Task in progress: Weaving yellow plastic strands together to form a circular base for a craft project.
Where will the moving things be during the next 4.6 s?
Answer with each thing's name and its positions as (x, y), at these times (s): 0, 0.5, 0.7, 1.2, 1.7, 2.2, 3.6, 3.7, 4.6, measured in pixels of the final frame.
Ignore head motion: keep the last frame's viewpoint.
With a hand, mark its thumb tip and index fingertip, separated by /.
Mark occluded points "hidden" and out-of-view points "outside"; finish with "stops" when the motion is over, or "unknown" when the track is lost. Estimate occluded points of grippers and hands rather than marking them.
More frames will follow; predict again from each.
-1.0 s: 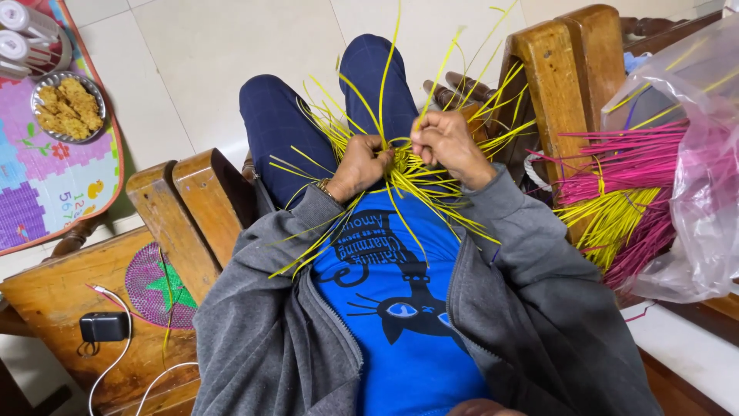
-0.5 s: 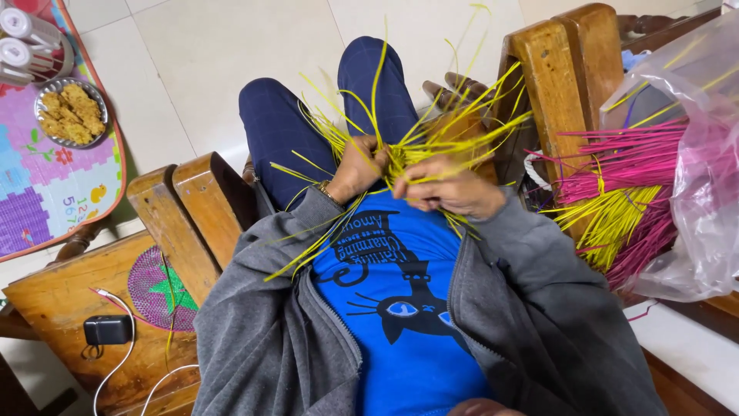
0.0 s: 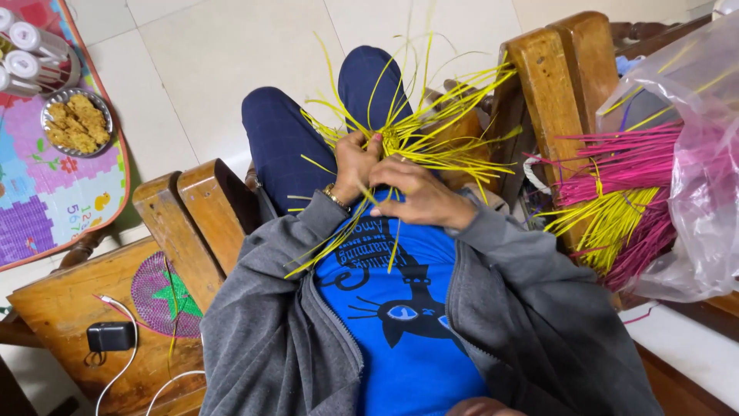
yellow plastic strand weaving: (390, 142) (392, 142) (391, 139) (376, 122) (374, 115) (368, 119) (368, 110) (368, 111) (373, 121)
left hand: (370, 136)/(373, 135) (381, 132)/(381, 132) (378, 135)/(376, 134) (376, 126)/(377, 124) (377, 113)/(377, 108) (305, 60)/(300, 59) (337, 72)/(336, 74) (322, 84)/(318, 85) (369, 123)/(372, 133)
right hand: (374, 207)/(370, 186) (412, 193)/(394, 188) (437, 147)/(407, 145) (376, 129)/(377, 128) (380, 120)/(379, 104) (377, 114)/(367, 103) (379, 119)/(375, 105) (379, 119)/(374, 105) (378, 115)/(365, 105)

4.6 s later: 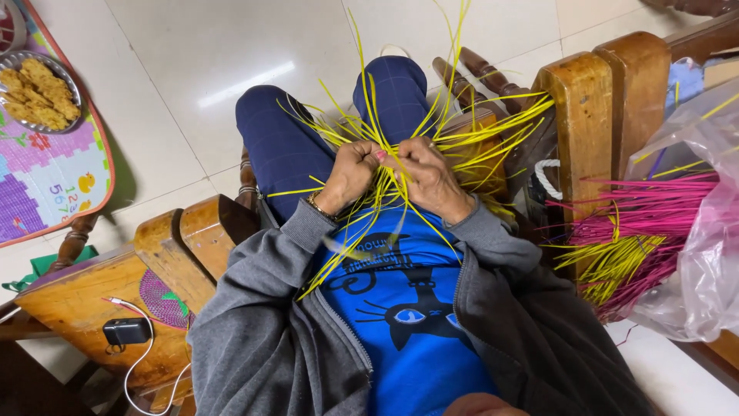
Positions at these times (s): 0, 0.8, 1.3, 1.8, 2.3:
right hand: (397, 165)/(384, 158) (430, 150)/(425, 145) (410, 153)/(409, 145) (391, 158)/(389, 146) (397, 170)/(393, 174)

